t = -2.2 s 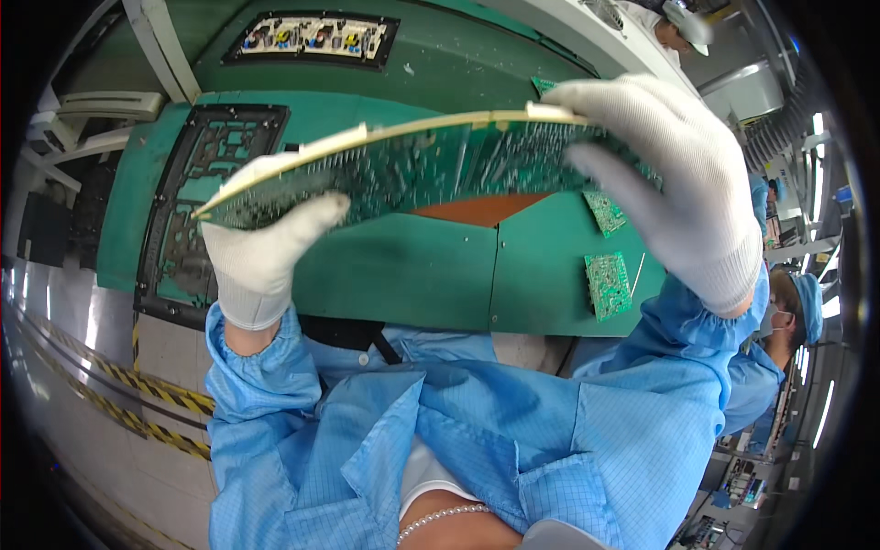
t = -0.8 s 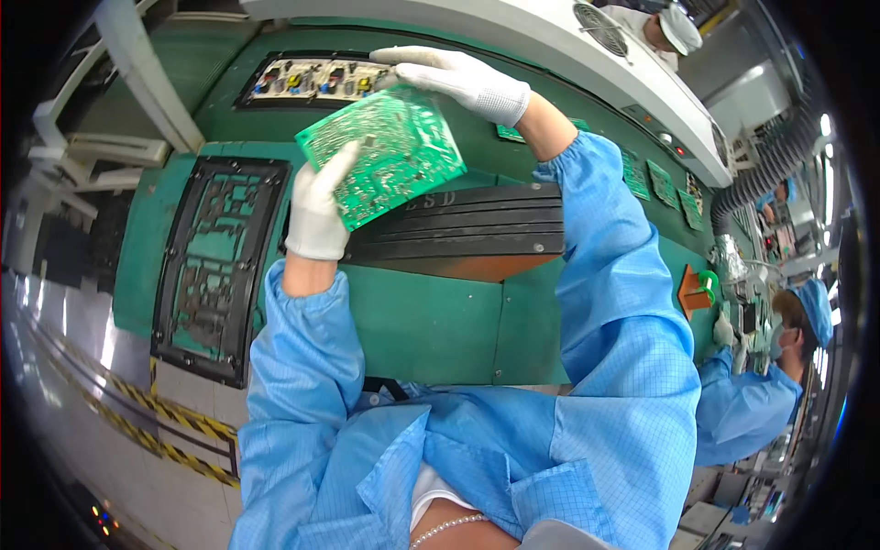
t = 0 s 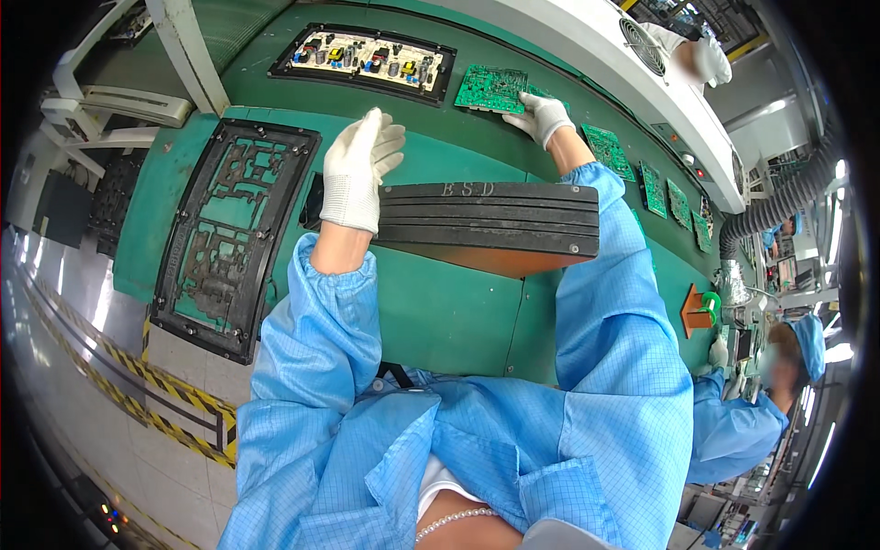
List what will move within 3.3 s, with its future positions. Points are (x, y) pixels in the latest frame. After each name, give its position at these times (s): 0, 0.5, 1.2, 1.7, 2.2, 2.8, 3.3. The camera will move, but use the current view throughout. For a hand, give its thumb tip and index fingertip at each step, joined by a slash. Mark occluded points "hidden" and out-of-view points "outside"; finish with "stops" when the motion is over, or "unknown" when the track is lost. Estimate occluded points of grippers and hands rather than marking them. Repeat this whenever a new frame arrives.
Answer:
green circuit board: (492, 91) (527, 113) stops
black circuit board carrier tray: (364, 62) (364, 62) (378, 59) (364, 52) (314, 104) (216, 227) (219, 229)
green and cream circuit board: (400, 66) (400, 66) (413, 66) (402, 56) (321, 75) (234, 173) (234, 175)
green and cream circuit board: (327, 52) (327, 52) (342, 53) (325, 43) (308, 104) (202, 271) (199, 272)
left hand: (369, 113)/(380, 119) (352, 115)/(365, 122) (366, 53)/(378, 66) (374, 39)/(373, 46) (238, 87)/(242, 93) (159, 237)/(159, 218) (160, 229)/(154, 215)
right hand: (518, 90)/(511, 94) (548, 70)/(541, 60) (470, 218)/(493, 196) (459, 220)/(481, 197) (467, 204)/(492, 186) (469, 197)/(495, 181) (470, 196)/(496, 178)

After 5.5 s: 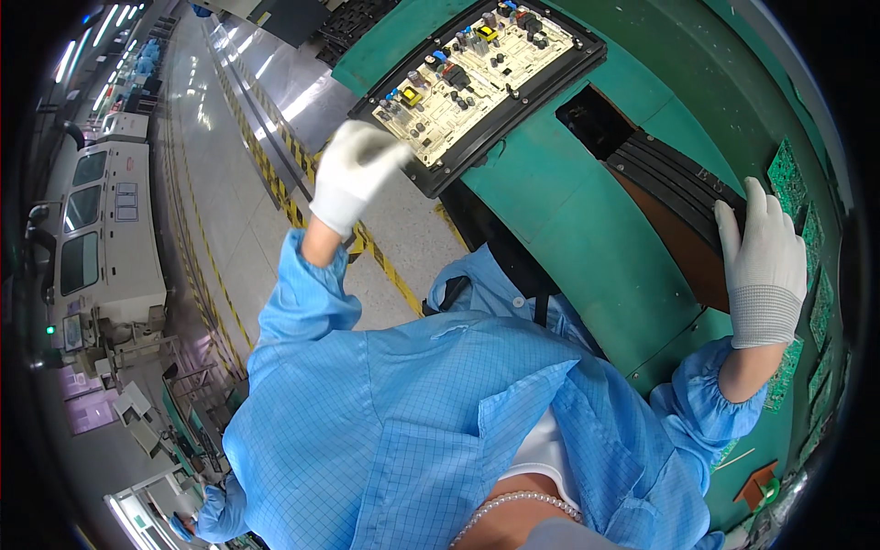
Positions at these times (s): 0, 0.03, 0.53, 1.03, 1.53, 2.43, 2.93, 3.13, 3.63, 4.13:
left hand: (411, 164)/(389, 143) (398, 147)/(379, 132) (376, 91)/(361, 72) (432, 46)/(418, 37) (504, 96)/(490, 69) (566, 71)/(559, 29) (540, 3)/outside (536, 12)/outside outside outside
right hand: (732, 207)/(755, 187) (732, 207)/(755, 187) (727, 209)/(753, 190) (724, 208)/(750, 187) (723, 210)/(748, 191) (717, 205)/(745, 191) (716, 208)/(745, 193) (714, 208)/(743, 193) (715, 207)/(744, 195) (716, 208)/(743, 201)

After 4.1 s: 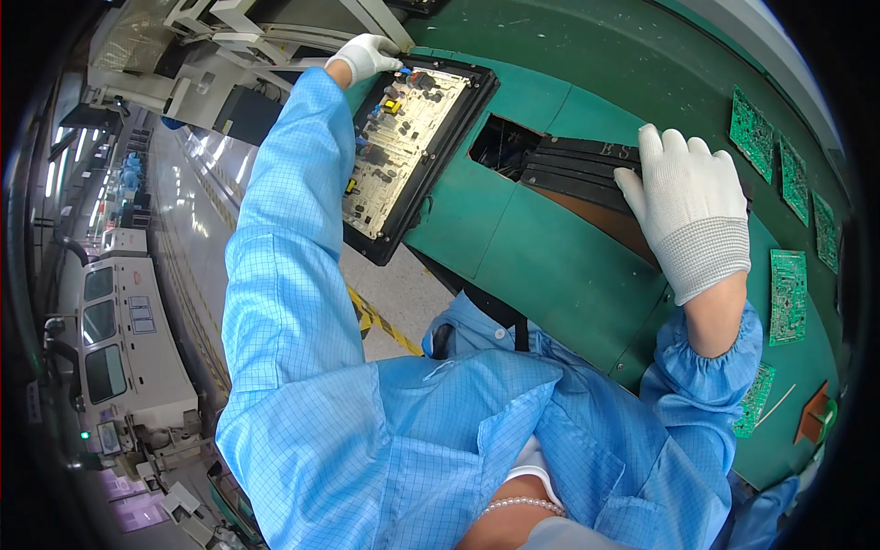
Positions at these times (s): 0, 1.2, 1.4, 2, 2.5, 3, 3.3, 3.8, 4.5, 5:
green and cream circuit board: (418, 109) (418, 109) (422, 105) (339, 55) (621, 152) (732, 230) (716, 193) (725, 185) (721, 182) (668, 270)
green and cream circuit board: (378, 190) (378, 190) (384, 200) (349, 182) (512, 269) (560, 234) (646, 183) (624, 179) (618, 179) (554, 185)
left hand: (398, 65)/(392, 50) (391, 124)/(377, 117) (391, 124)/(378, 119) (317, 87)/(316, 78) (510, 131)/(552, 108) (570, 174)/(568, 143) (570, 128)/(585, 109) (592, 125)/(596, 110) (596, 136)/(606, 111) (555, 222)/(606, 205)
right hand: (632, 172)/(657, 150) (629, 173)/(654, 151) (627, 172)/(653, 155) (625, 172)/(650, 152) (591, 137)/outside (656, 147)/(699, 103) unknown

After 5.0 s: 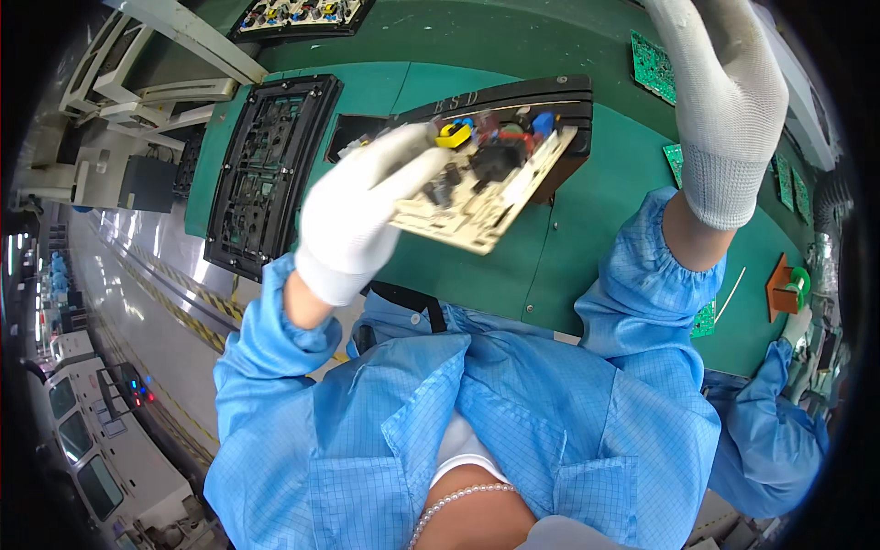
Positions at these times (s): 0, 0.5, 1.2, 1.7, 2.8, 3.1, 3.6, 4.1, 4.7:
green and cream circuit board: (488, 179) (351, 158) (481, 67) (507, 158) (607, 42) (619, 53) stops
green and cream circuit board: (362, 148) (169, 148) (354, 110) (382, 215) (389, 57) (407, 56) (444, 29) (520, 14) (520, 14)
left hand: (402, 187)/(439, 152) (258, 126)/(225, 86) (404, 205)/(411, 186) (273, 212)/(278, 187) (350, 58)/(360, 49) (370, 57)/(375, 50) (338, 54)/(365, 52) (361, 52)/(389, 56) (366, 15)/(392, 31)
right hand: outside (340, 111)/(356, 67) (450, 50)/(420, 21) (473, 230)/(458, 205) (617, 17)/(616, 33) (575, 10)/outside outside (521, 10)/(554, 9) (445, 80)/(458, 43)

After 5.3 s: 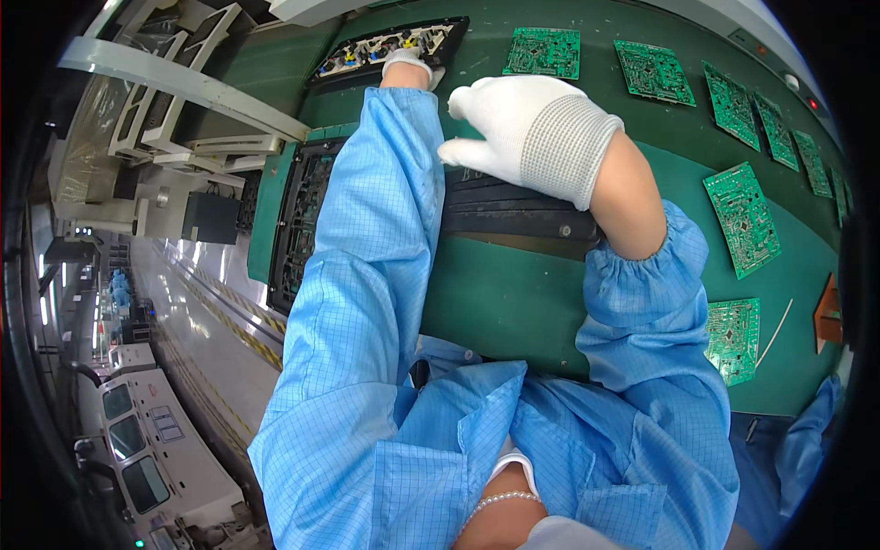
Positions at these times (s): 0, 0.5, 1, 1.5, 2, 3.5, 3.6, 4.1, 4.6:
black carrier tray with circuit boards: (389, 52) (368, 78) (319, 201) (314, 199) (308, 222) (316, 223) (315, 224) (324, 216) (324, 216)
left hand: (434, 47)/(428, 52) (300, 105)/(320, 91) (246, 247)/(256, 242) (237, 243)/(246, 239) (236, 269)/(252, 259) (250, 267)/(261, 259) (250, 267)/(261, 259) (231, 258)/(235, 254) (325, 329)/(295, 305)
right hand: (455, 154)/(483, 121) (468, 129)/(488, 95) (475, 124)/(491, 87) (476, 125)/(493, 88) (469, 127)/(493, 97) (484, 122)/(494, 88) (484, 122)/(492, 86) (490, 111)/(494, 78) (499, 106)/(503, 76)

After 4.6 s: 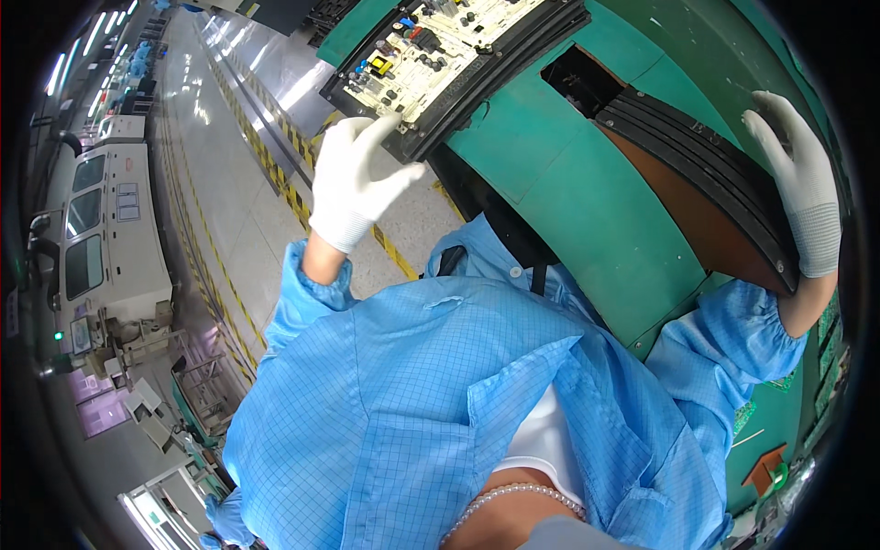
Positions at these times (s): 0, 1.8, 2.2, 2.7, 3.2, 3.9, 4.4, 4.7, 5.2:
left hand: (411, 166)/(390, 119) (343, 50)/(342, 36) (409, 14)/outside (399, 16)/outside outside outside outside outside (557, 20)/outside

